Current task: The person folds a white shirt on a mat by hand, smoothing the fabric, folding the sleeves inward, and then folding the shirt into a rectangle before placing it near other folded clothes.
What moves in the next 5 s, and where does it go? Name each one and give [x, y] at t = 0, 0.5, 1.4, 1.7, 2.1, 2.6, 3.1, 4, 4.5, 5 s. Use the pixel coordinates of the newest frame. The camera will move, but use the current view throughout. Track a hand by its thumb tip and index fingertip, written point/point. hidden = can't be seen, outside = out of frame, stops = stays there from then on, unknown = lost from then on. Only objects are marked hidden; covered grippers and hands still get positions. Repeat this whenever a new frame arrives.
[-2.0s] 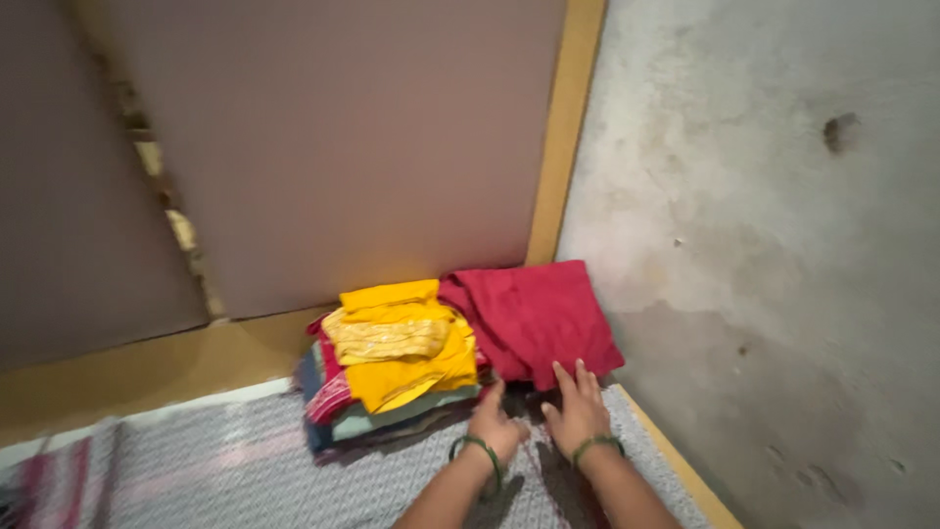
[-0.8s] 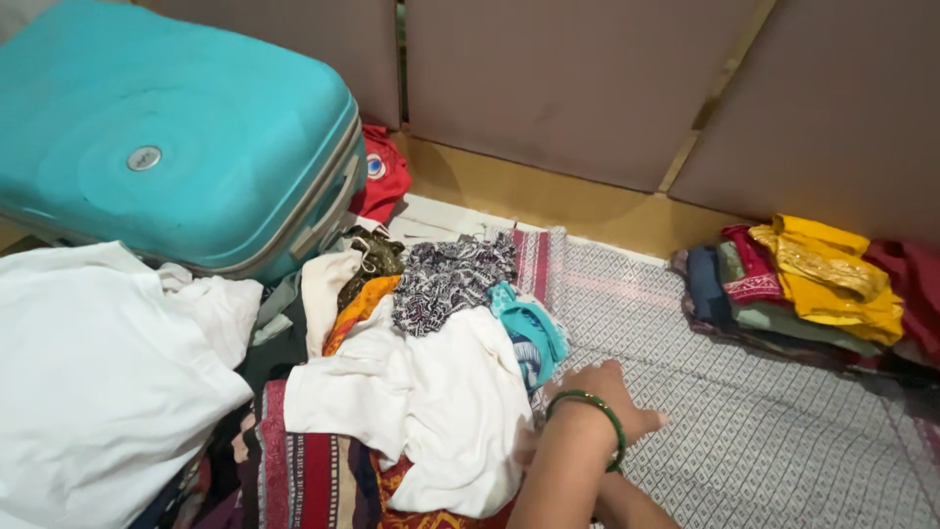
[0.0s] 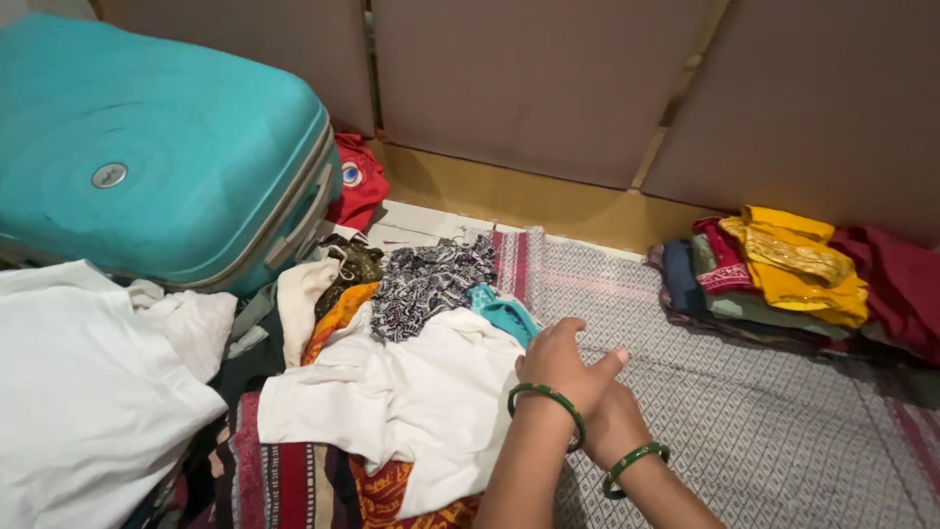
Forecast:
white collared shirt: [419, 400] [476, 385] outside outside outside outside outside outside outside outside
left hand: [623, 357]/[580, 325] [683, 380]/[654, 329] [657, 425]/[655, 401] [658, 456]/[649, 432] [664, 489]/[655, 460] outside outside outside outside outside
right hand: [570, 403]/[577, 404] [709, 354]/[683, 346] outside outside outside outside outside outside outside outside

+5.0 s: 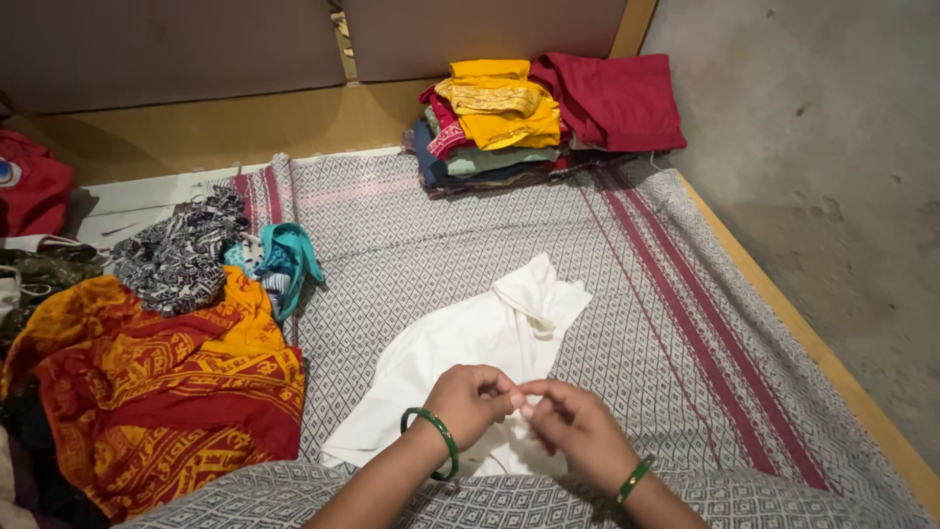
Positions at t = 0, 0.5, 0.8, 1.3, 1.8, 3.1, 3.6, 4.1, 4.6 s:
left hand: [522, 401]/[514, 402] [524, 381]/[525, 386] [530, 405]/[529, 412] [520, 383]/[523, 387] [530, 406]/[527, 411] [526, 405]/[522, 412] [515, 397]/[513, 401] [529, 386]/[537, 391] [526, 395]/[522, 386]
right hand: [526, 413]/[513, 395] [524, 422]/[516, 419] [553, 392]/[546, 392] [525, 412]/[518, 415] [545, 395]/[540, 394] [521, 426]/[521, 375] [531, 405]/[530, 401] [534, 408]/[524, 408] [529, 409]/[524, 414]

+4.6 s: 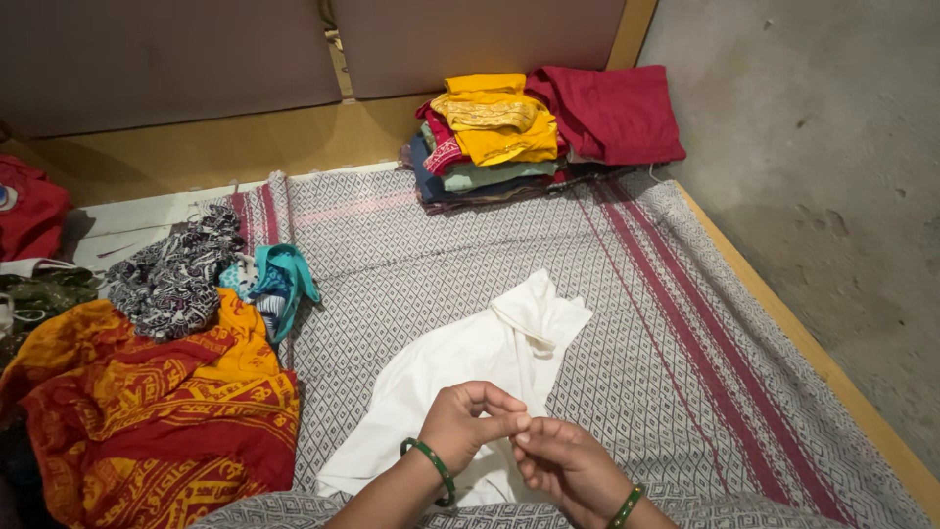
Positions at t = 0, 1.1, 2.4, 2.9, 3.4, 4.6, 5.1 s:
left hand: [522, 420]/[518, 411] [517, 409]/[525, 390] [517, 417]/[528, 406] [517, 409]/[537, 402] [504, 407]/[532, 409] [651, 373]/[671, 377] [523, 387]/[532, 388]
right hand: [526, 435]/[521, 440] [536, 436]/[518, 402] [521, 455]/[512, 411] [521, 428]/[531, 404] [529, 426]/[526, 412] [912, 419]/[921, 416] [876, 411]/[888, 406]

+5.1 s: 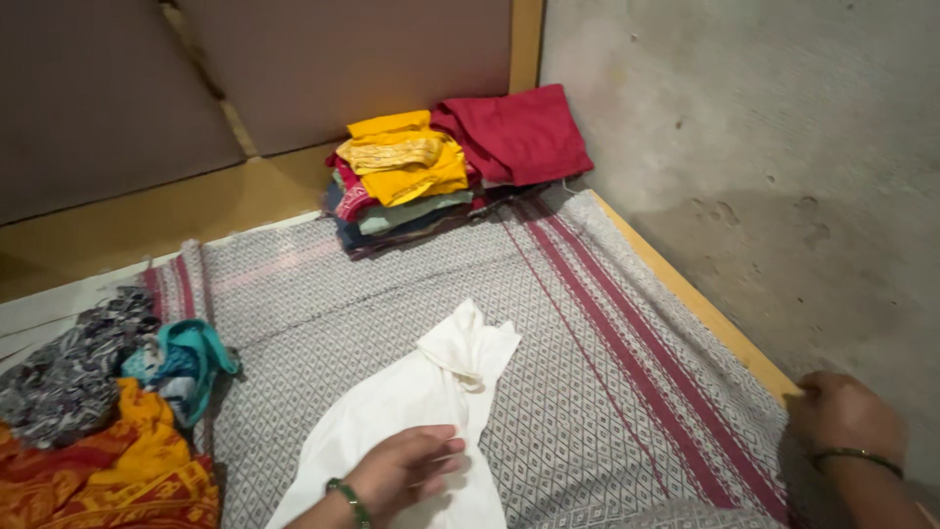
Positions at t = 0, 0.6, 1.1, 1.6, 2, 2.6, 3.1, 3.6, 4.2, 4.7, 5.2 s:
white collared shirt: [404, 426] [404, 426] [382, 429] [397, 426] [438, 444] [483, 469] [426, 358] [431, 365] [435, 356] [445, 393] [445, 391]
left hand: [437, 431]/[454, 429] [365, 421]/[390, 416] [405, 446]/[401, 437] [388, 451]/[400, 454] outside/[386, 496] [221, 503]/[230, 485] [299, 304]/[258, 272] [369, 498]/[365, 476] [327, 459]/[338, 454] [358, 516]/[355, 510] [367, 508]/[367, 486]
right hand: [796, 394]/[808, 386] [472, 450]/[477, 433] [383, 522]/[385, 453] [450, 415]/[403, 473] [521, 368]/[513, 366] [731, 397]/[727, 367] [552, 262]/[548, 253] [549, 403]/[566, 425] [606, 376]/[605, 369] [622, 467]/[618, 463] [614, 462]/[623, 454]

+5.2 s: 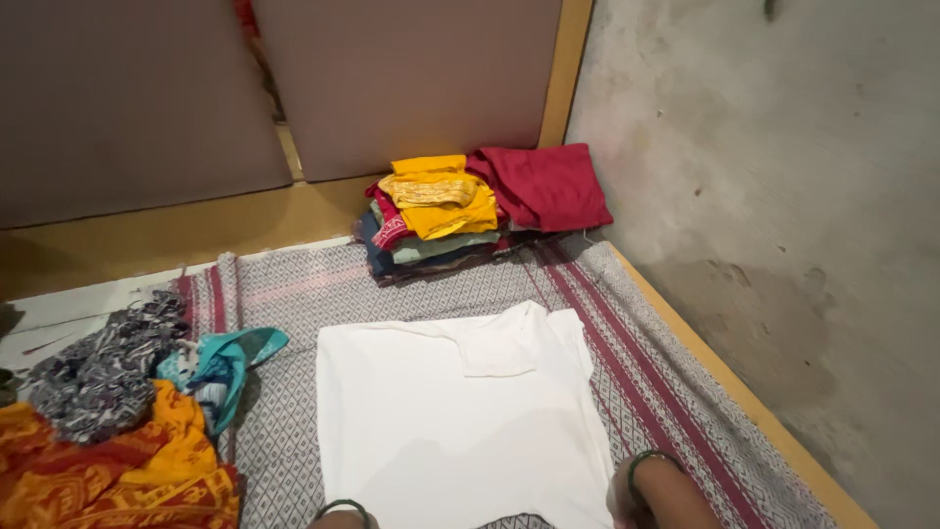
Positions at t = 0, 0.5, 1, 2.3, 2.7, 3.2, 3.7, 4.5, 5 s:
white collared shirt: [463, 426] [462, 418] [444, 406] [448, 416] stops
left hand: outside/[381, 517] [457, 416]/[443, 381] [470, 413]/[451, 367] stops
right hand: [622, 511]/[630, 504] [591, 363]/[592, 377] [507, 399]/[498, 388] [597, 356]/[590, 352] [625, 356]/[612, 357] [590, 385]/[596, 370] [584, 365]/[577, 345] [561, 354]/[576, 360] [576, 355]/[573, 323]

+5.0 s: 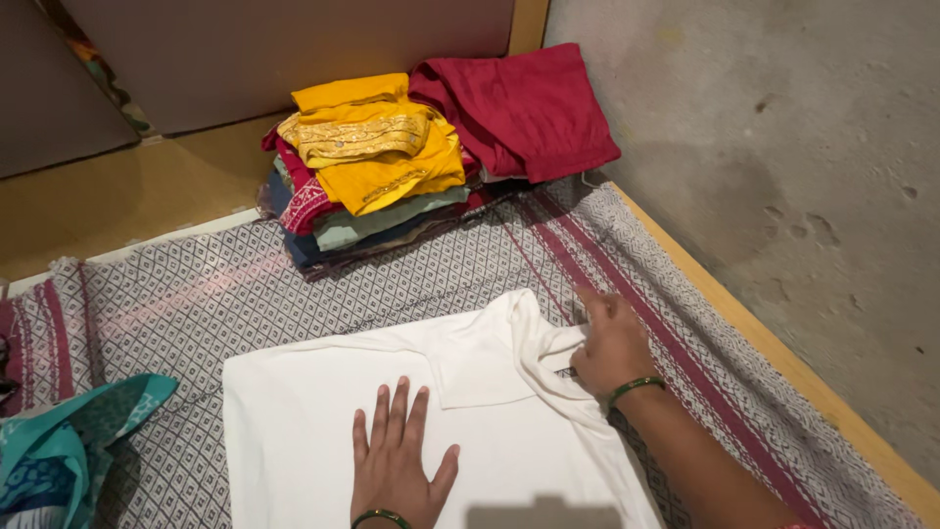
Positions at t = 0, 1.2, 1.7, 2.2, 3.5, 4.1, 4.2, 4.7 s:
white collared shirt: [425, 450] [432, 439] [435, 421] [430, 425] [425, 412] stops
left hand: [452, 449]/[419, 385] [453, 448]/[420, 383] [458, 448]/[420, 388] [457, 452]/[420, 393] [257, 374]/[231, 374] [391, 383]/[360, 331] [350, 393]/[308, 346] [489, 420]/[461, 364]
right hand: [586, 348]/[579, 304] [516, 366]/[537, 358] [470, 279]/[468, 253] [493, 340]/[505, 290] [469, 242]/[465, 230] [411, 392]/[399, 336] [454, 347]/[450, 296] [481, 313]/[486, 269]

